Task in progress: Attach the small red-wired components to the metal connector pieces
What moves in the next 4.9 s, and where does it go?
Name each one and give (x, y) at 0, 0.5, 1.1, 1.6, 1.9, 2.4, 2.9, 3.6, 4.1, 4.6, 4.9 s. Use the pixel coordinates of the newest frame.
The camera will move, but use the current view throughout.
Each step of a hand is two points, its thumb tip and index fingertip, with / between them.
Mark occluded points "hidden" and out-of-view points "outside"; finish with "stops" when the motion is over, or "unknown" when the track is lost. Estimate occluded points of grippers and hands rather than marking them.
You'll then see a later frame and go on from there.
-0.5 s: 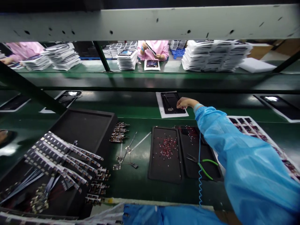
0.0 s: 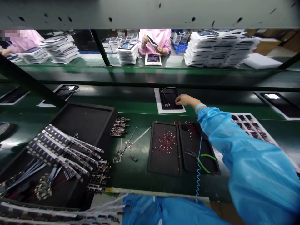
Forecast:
circuit board panel with ribbon cables: hidden (73, 183) (124, 161) (125, 161) (128, 156) (113, 155) (113, 157) (113, 156) (110, 157) (117, 156) (114, 158)
green-handled cutting pliers: (201, 159) (198, 157) (200, 152) (156, 164) (154, 155) (147, 163) (147, 169) (146, 167) (142, 164) (143, 157) (139, 160)
ribbon connector with wired black component: (167, 102) (114, 117) stops
right hand: (176, 105)/(176, 103) (195, 155)/(198, 147) (197, 156)/(195, 152) (151, 162)/(153, 169) (144, 160)/(148, 161) (147, 161)/(149, 169) (145, 165)/(149, 175) (146, 165)/(149, 174) (145, 166)/(144, 167) (143, 162)/(142, 158) (141, 163)/(141, 165)

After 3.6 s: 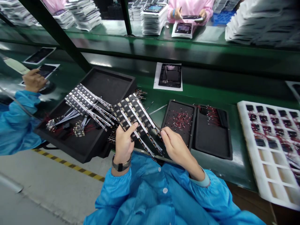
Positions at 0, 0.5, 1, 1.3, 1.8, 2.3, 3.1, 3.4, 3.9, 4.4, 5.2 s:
circuit board panel with ribbon cables: (134, 118) (131, 118) (137, 119) (135, 119) (133, 119) (134, 120) (133, 123) (135, 125) (135, 125) (136, 129) (138, 131)
green-handled cutting pliers: (162, 134) (159, 131) (163, 124) (160, 124) (157, 127) (157, 127) (156, 128) (156, 125) (155, 125) (153, 123) (153, 119)
left hand: (138, 122)/(132, 114) (138, 122)/(132, 119) (137, 125)/(134, 118) (136, 126)/(132, 120) (137, 126)/(132, 119) (137, 126)/(132, 118) (137, 129)/(133, 124) (139, 132)/(135, 126) (140, 132)/(137, 127) (133, 127)/(132, 127) (135, 129)/(135, 129)
right hand: (162, 132)/(163, 140) (161, 133)/(158, 135) (160, 129)/(157, 127) (159, 128)/(157, 132) (157, 127)/(158, 136) (158, 127)/(158, 135) (156, 129)/(154, 133) (156, 125)/(154, 133) (156, 124)/(156, 133) (154, 125)/(153, 129) (154, 119)/(156, 128)

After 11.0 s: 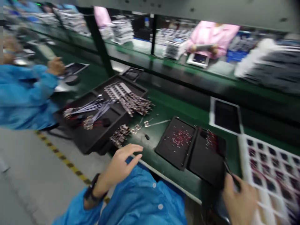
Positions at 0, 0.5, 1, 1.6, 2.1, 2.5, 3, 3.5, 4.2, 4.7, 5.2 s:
green-handled cutting pliers: (232, 176) (228, 171) (227, 178) stops
ribbon connector with wired black component: (137, 129) (137, 129) (137, 129) (139, 125) (140, 124) (141, 121) (192, 109) (198, 111) (160, 103) stops
pair of ribbon connectors with wired black components: (148, 123) (148, 123) (148, 123) (148, 123) (148, 123) (148, 123) (148, 123) (148, 123) (148, 123) (148, 123) (140, 126)
left hand: (138, 150)/(142, 147) (164, 165)/(173, 156) (139, 150)/(142, 144) (140, 143)/(142, 134) (143, 143)/(141, 134) (145, 144)/(148, 138) (145, 145)/(148, 140) (145, 145)/(148, 140) (143, 146)/(143, 137) stops
right hand: (226, 175)/(226, 173) (233, 174)/(232, 175) (143, 136)/(144, 137) (143, 138)/(146, 138) (146, 135)/(151, 134) (155, 124)/(160, 128) (204, 110)/(202, 111) (210, 118)/(208, 115) (150, 135)/(151, 132) (150, 134)/(150, 131) (144, 139)/(142, 138)

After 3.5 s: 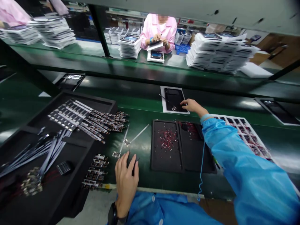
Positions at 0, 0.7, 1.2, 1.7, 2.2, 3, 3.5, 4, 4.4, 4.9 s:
ribbon connector with wired black component: (172, 106) (112, 110) stops
pair of ribbon connectors with wired black components: (127, 142) (127, 142) (127, 142) (120, 145) (122, 147) (124, 153) (125, 154) (132, 156) (105, 179) outside
left hand: (134, 164)/(135, 156) (132, 167)/(129, 157) (132, 167)/(130, 156) (131, 167)/(128, 156) (125, 164)/(124, 155) (120, 157)/(120, 151) (122, 160)/(123, 154) (131, 163)/(130, 164) (106, 189)/(102, 188) (6, 218)/outside
right hand: (183, 108)/(180, 105) (136, 150)/(135, 146) (136, 148)/(134, 145) (131, 158)/(127, 157) (134, 158)/(134, 156) (138, 160)/(138, 158) (138, 156)/(136, 155) (150, 161)/(148, 157) (127, 178)/(130, 172) (19, 214)/(50, 188)

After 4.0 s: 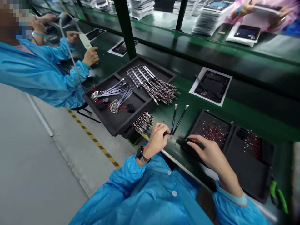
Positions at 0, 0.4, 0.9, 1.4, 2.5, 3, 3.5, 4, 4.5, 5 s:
circuit board panel with ribbon cables: (148, 80) (148, 80) (148, 80) (148, 80) (145, 79) (141, 63) (135, 33) (247, 137) (198, 137) (184, 132)
pair of ribbon connectors with wired black components: (173, 130) (157, 130) (109, 111) (116, 110) hidden hidden hidden hidden hidden hidden
left hand: (169, 135)/(170, 135) (155, 136)/(154, 134) (111, 116)/(108, 113) (116, 113)/(114, 110) (135, 81)/(131, 74) unknown
right hand: (190, 143)/(188, 140) (178, 138)/(177, 137) (121, 115)/(128, 114) (127, 107)/(131, 109) (191, 105)/(191, 107) (225, 133)/(220, 132) (227, 141)/(219, 139) (251, 124)/(210, 127) (215, 130)/(209, 123) (195, 126)/(195, 121)

